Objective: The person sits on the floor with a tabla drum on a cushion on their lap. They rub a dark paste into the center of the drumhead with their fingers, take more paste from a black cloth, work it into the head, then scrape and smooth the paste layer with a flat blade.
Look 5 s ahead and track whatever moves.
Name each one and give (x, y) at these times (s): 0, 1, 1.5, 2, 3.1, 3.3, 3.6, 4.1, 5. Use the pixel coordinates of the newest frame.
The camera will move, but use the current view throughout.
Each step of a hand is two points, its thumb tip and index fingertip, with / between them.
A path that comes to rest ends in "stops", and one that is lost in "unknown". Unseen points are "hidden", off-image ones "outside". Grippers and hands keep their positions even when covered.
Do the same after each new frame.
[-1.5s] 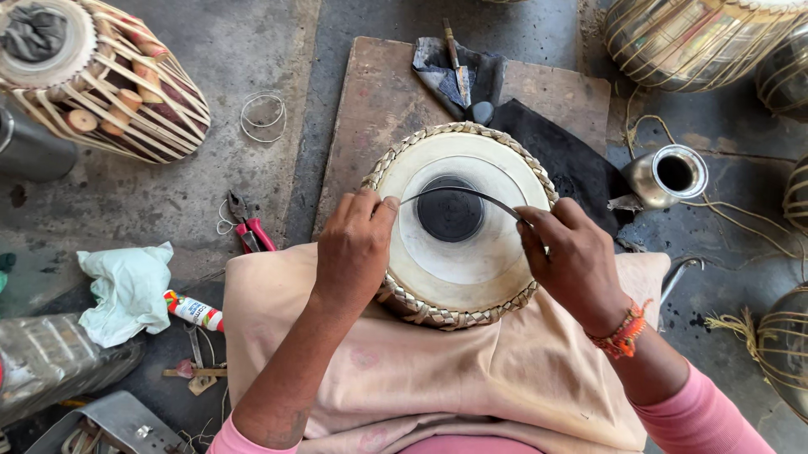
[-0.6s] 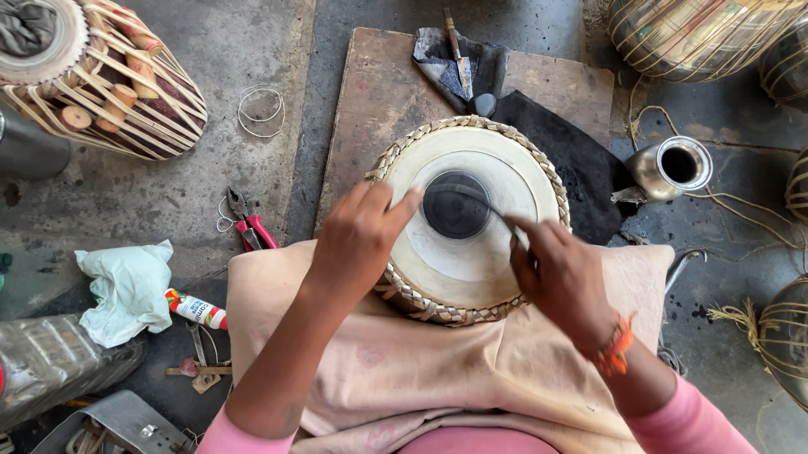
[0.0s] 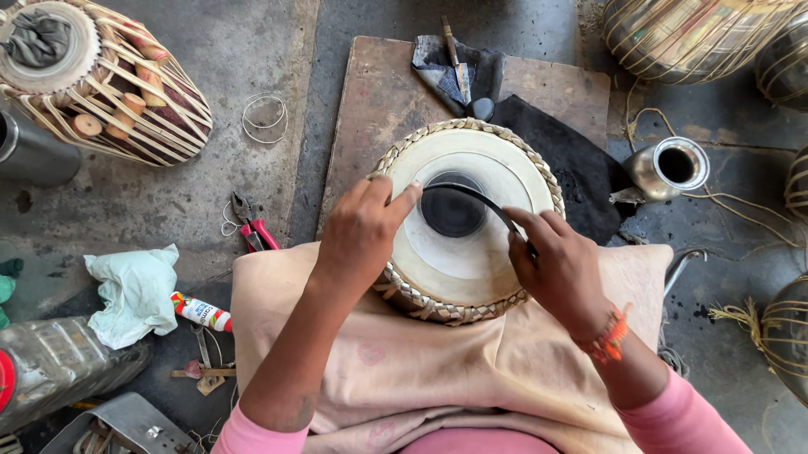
flat flexible metal blade: (475, 193) (659, 183) (613, 185) (555, 211) (545, 207) (557, 204) (544, 170) (553, 192) (552, 190)
black cloth: (568, 158) (568, 158) (568, 158) (539, 161) (529, 166) (547, 163) stops
left hand: (395, 210)/(416, 190) (593, 257)/(590, 250) (589, 248)/(583, 240) (551, 260)/(542, 255) (551, 261)/(543, 258) (560, 249)/(551, 244) (557, 268)/(564, 292) (413, 217)/(428, 228) (346, 115)/(354, 130)
right hand: (513, 248)/(505, 223) (610, 237)/(610, 237) (599, 208)/(601, 210) (561, 180)/(562, 178) (541, 184)/(532, 189) (553, 179)/(544, 181) (549, 190)/(563, 176) (564, 201)/(568, 189) (674, 171)/(677, 168)

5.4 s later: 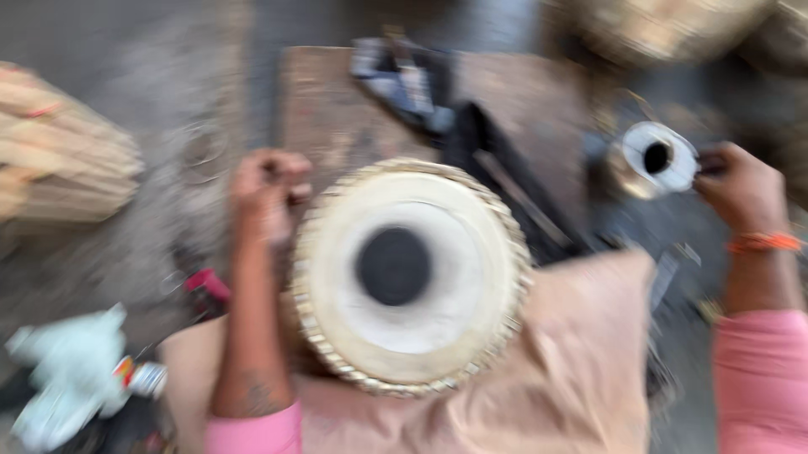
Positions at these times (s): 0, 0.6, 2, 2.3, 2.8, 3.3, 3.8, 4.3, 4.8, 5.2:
left hand: (292, 160)/(283, 164) (312, 161)/(317, 167) (374, 172)/(385, 155) (379, 173)/(388, 158) (372, 171)/(382, 158) (371, 174)/(355, 139) (365, 162)/(375, 141) (367, 168)/(371, 139) (352, 172)/(357, 155) (362, 165)/(364, 138)
right hand: (691, 183)/(696, 161) (644, 354)/(657, 341) (418, 362)/(414, 262) (405, 369)/(400, 273) (407, 357)/(414, 259) (411, 386)/(410, 284) (398, 377)/(402, 276) (410, 403)/(399, 299) (406, 376)/(420, 279) (409, 391)/(408, 295)

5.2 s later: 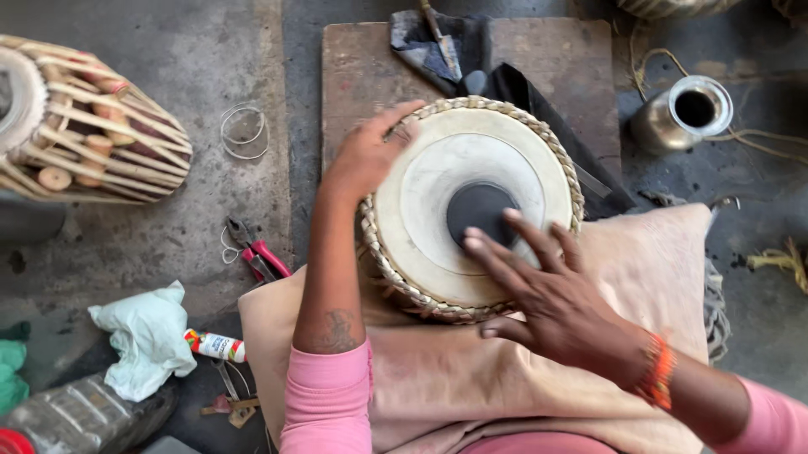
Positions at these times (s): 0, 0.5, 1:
left hand: (417, 121)/(414, 98) (402, 124)/(401, 118) (427, 126)/(421, 96)
right hand: (478, 329)/(474, 235) (467, 311)/(484, 219) (496, 305)/(481, 209)

